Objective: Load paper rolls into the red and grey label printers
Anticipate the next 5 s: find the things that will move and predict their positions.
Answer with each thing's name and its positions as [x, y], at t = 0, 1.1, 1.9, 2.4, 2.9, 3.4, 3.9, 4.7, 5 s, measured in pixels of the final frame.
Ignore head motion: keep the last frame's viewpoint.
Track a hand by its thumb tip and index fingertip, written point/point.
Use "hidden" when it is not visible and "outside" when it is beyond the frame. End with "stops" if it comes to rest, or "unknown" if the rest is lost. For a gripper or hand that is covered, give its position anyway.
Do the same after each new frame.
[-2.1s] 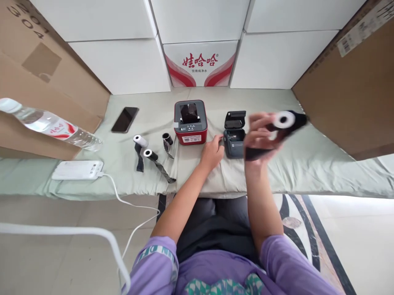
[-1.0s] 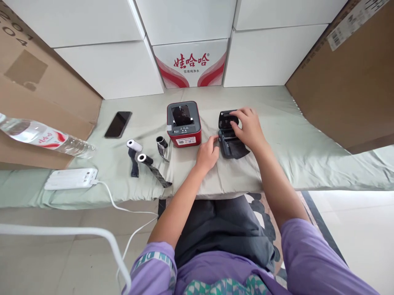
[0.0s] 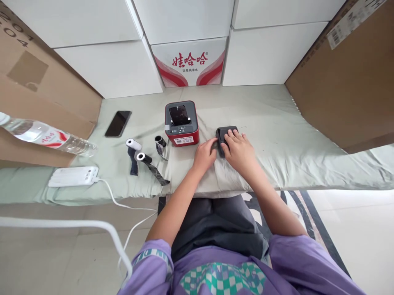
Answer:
black-wrapped paper roll: hidden hidden [179, 113] [183, 112] [182, 111] [104, 140] [111, 157] stops
paper roll with long black strip: [144, 158] [144, 158] [144, 158] [144, 158] [144, 158] [144, 158] [144, 158] [152, 111] [171, 103]
left hand: [212, 150]/[219, 139] [162, 134]/[170, 129] [167, 117]/[173, 117] [174, 116]/[177, 116] [176, 121]/[177, 114] [114, 143]/[107, 139] [130, 147]/[123, 142] [155, 97]/[160, 102] [173, 101]/[177, 101]
right hand: [224, 143]/[224, 135] [247, 130]/[243, 127] [247, 130]/[244, 129] [246, 129]/[242, 130] stops

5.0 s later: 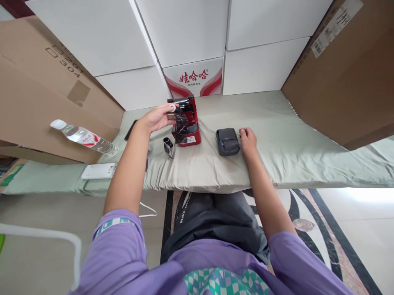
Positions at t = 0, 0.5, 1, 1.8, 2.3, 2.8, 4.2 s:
paper roll with long black strip: [176, 110] [184, 124] [185, 128] hidden hidden hidden hidden
left hand: [177, 108]/[181, 109] [192, 119]/[184, 119] unknown
right hand: [241, 130]/[239, 132] [241, 130]/[239, 132] [240, 130]/[238, 132] [239, 131]/[237, 133] [240, 131]/[237, 133] [243, 132]/[239, 133] [232, 138]/[233, 127]

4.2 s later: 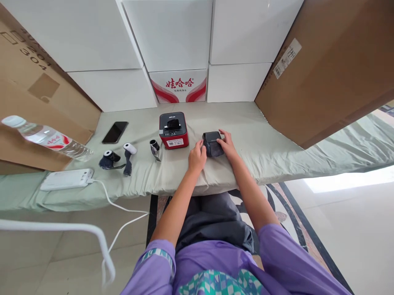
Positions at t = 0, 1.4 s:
left hand: [203, 147]/[204, 140] [196, 151]/[199, 142]

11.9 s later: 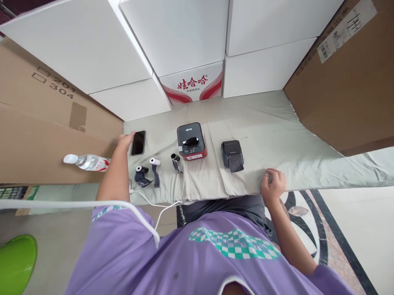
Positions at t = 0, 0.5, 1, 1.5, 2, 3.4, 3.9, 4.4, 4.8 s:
right hand: [266, 174]/[265, 172] [266, 174]/[264, 172] [261, 175]/[259, 173] [264, 174]/[261, 175] [262, 174]/[259, 174] [226, 162]/[239, 153] stops

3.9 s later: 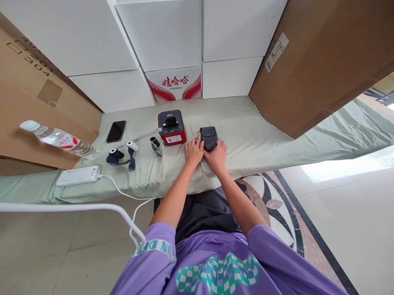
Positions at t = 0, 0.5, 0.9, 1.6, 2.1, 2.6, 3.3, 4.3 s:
left hand: [203, 141]/[200, 135] [202, 140]/[200, 136] [202, 141]/[200, 136] [202, 140]/[200, 136] [202, 138]/[202, 137] [202, 138]/[202, 137] [201, 137]/[203, 133] [206, 131]/[206, 130]

